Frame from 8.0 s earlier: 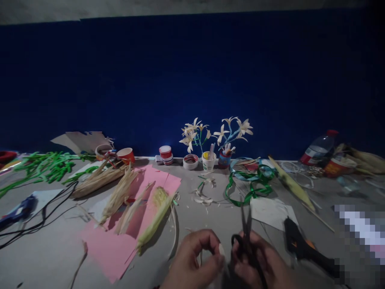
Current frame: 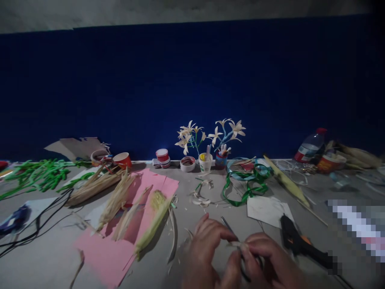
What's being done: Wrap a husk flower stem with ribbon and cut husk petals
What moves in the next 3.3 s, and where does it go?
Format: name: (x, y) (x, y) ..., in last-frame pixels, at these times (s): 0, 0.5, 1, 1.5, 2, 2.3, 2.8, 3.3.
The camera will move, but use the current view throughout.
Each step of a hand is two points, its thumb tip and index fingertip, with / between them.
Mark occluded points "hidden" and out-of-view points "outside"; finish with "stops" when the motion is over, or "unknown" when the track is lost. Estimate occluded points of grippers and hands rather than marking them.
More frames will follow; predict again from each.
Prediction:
small pale husk petal: (238, 244) (240, 244) (242, 244) (244, 244) (245, 248) (239, 245) (236, 243) (237, 242)
left hand: (228, 253)/(232, 247) (220, 246)/(224, 251) (215, 241)/(226, 245) (227, 246)/(238, 251) (221, 251)/(231, 260) (222, 249)/(231, 260) (221, 248)/(228, 257) (219, 249)/(224, 258)

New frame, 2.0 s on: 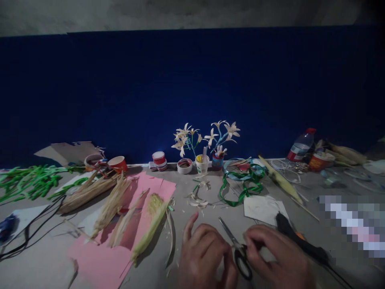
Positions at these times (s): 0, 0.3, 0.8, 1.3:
small pale husk petal: (242, 246) (237, 244) (233, 242) (234, 241)
right hand: (251, 238)/(249, 244) (242, 245)/(239, 252) (243, 244)/(240, 249) (246, 241)/(243, 245)

